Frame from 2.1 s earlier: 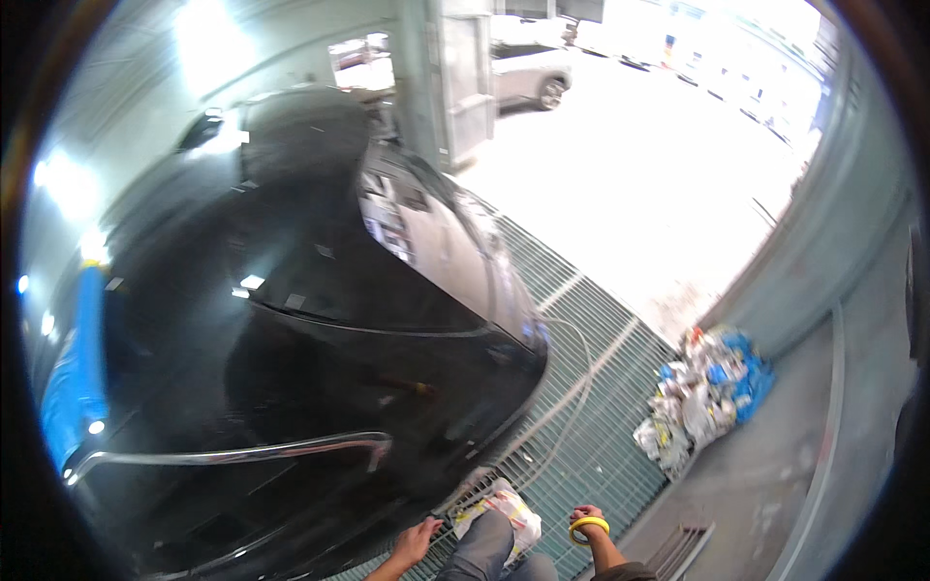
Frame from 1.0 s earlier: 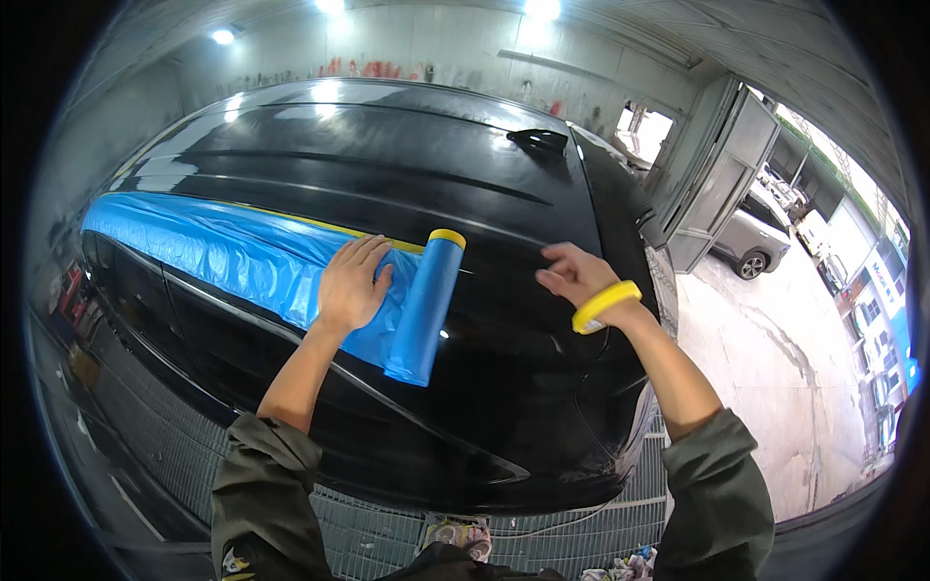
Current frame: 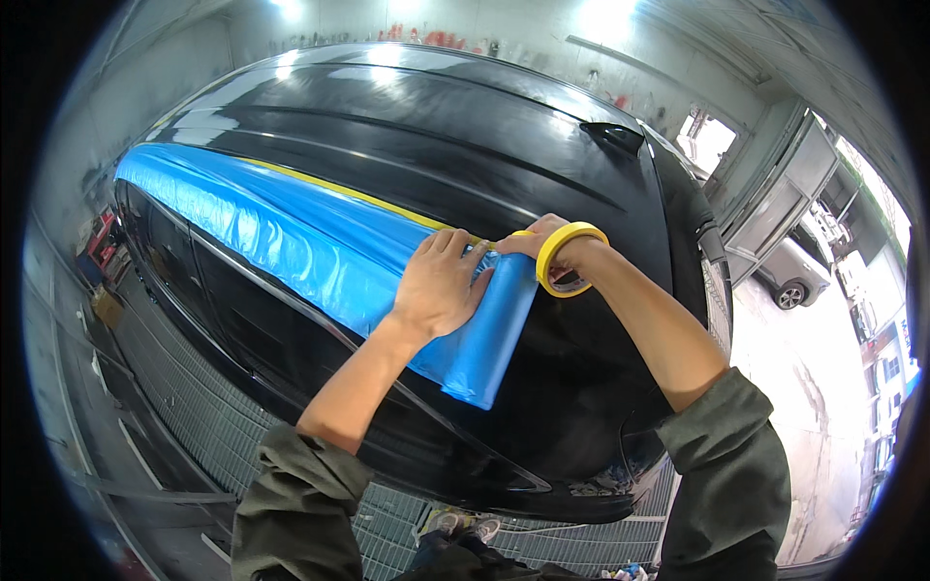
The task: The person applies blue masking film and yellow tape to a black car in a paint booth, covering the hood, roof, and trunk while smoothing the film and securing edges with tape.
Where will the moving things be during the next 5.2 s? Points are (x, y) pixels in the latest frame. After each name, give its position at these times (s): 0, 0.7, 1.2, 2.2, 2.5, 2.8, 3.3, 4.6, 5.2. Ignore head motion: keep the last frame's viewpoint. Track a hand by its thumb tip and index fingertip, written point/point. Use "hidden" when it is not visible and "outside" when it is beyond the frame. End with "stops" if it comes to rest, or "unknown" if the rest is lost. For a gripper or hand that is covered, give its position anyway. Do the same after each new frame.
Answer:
blue masking film roll: (493, 322) (644, 384) (643, 385) (692, 404) (698, 409) (693, 411) (693, 414) (706, 427) (709, 428)
blue masking film sheet: (305, 244) (414, 288) (420, 285) (494, 315) (520, 322) (530, 329) (554, 335) (605, 362) (602, 360)
left hand: (483, 271)/(480, 243) (494, 278)/(486, 242) (526, 300)/(524, 262) (586, 338)/(587, 295) (600, 346)/(607, 304) (625, 360)/(630, 315) (651, 373)/(661, 337) (690, 396)/(704, 369) (702, 396)/(709, 369)
right hand: (492, 246)/(526, 265) (627, 306)/(644, 326) (626, 306)/(642, 327) (673, 334)/(685, 353) (675, 337)/(689, 358) (672, 340)/(688, 356) (680, 347)/(701, 368) (706, 370)/(713, 387) (710, 373)/(714, 388)

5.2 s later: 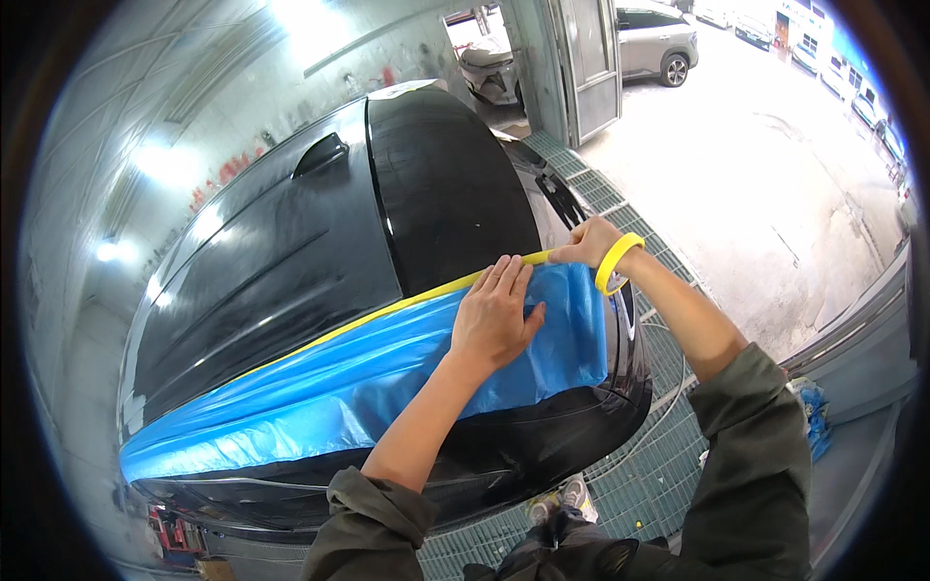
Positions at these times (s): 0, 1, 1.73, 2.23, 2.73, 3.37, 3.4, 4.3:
blue masking film roll: (586, 320) (579, 313) (583, 326) (581, 331) (579, 332) (651, 468) (646, 485) outside
blue masking film sheet: (371, 381) (375, 377) (374, 372) (377, 374) (371, 376) (470, 323) (467, 317) (470, 245)
left hand: (540, 300)/(527, 265) (555, 267)/(554, 257) (563, 265)/(556, 268) (562, 266)/(553, 269) (558, 267)/(549, 271) (506, 234)/(512, 223) (504, 229)/(515, 211) (459, 175)/(460, 154)
right hand: (551, 257)/(578, 262) (561, 263)/(562, 255) (568, 253)/(568, 260) (570, 267)/(568, 265) (568, 263)/(571, 262) (684, 483)/(686, 489) (670, 506)/(669, 512) outside

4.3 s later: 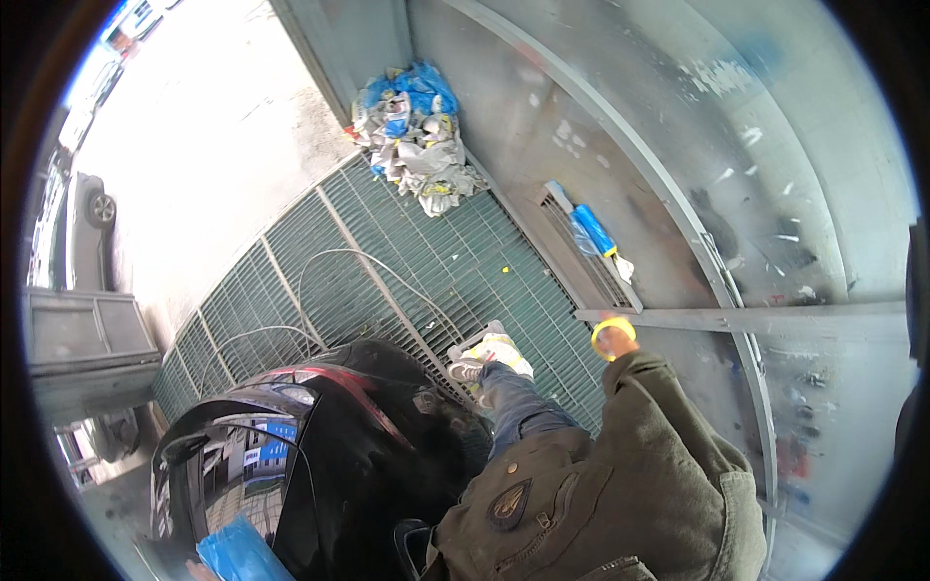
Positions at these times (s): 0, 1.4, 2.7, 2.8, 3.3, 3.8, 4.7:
blue masking film sheet: (240, 555) outside outside outside outside outside outside
left hand: (196, 571)/(185, 565) outside outside outside outside/(501, 570) (521, 551)/(518, 546) (577, 575)/(568, 568)
right hand: (599, 310)/(598, 319) (306, 552)/(308, 552) (440, 563)/(444, 562) (456, 555)/(459, 553) (462, 515)/(468, 514) outside (540, 498)/(537, 486)

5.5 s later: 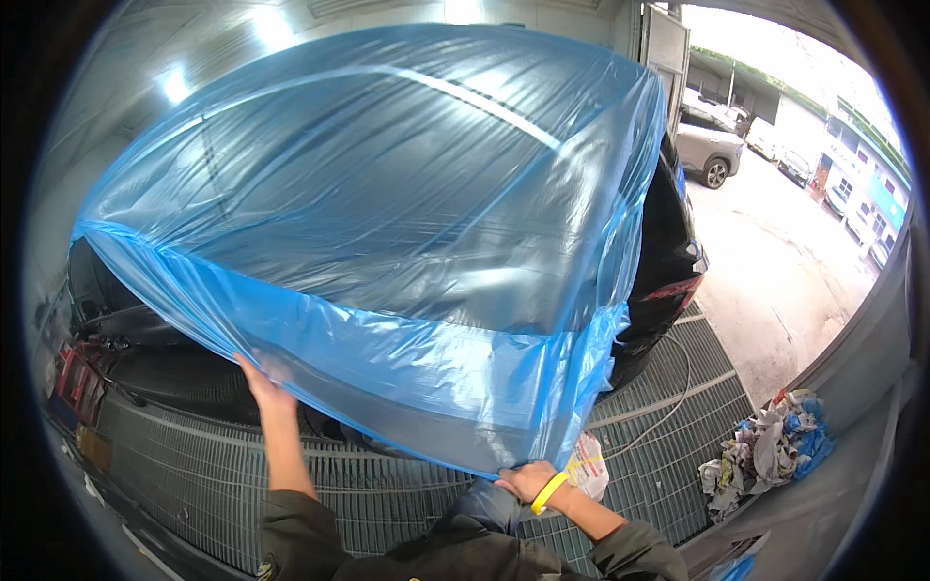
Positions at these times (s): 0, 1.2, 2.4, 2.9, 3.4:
blue masking film sheet: (407, 247) (269, 293) (158, 295) (154, 293) (135, 298)
left hand: (239, 352)/(262, 349) (287, 466)/(294, 463) (172, 440)/(177, 442) (101, 341)/(105, 338) (83, 383)/(88, 380)
right hand: (496, 485)/(509, 481) (312, 464)/(323, 470) (176, 439)/(180, 438) (203, 462)/(208, 465) (178, 446)/(181, 445)

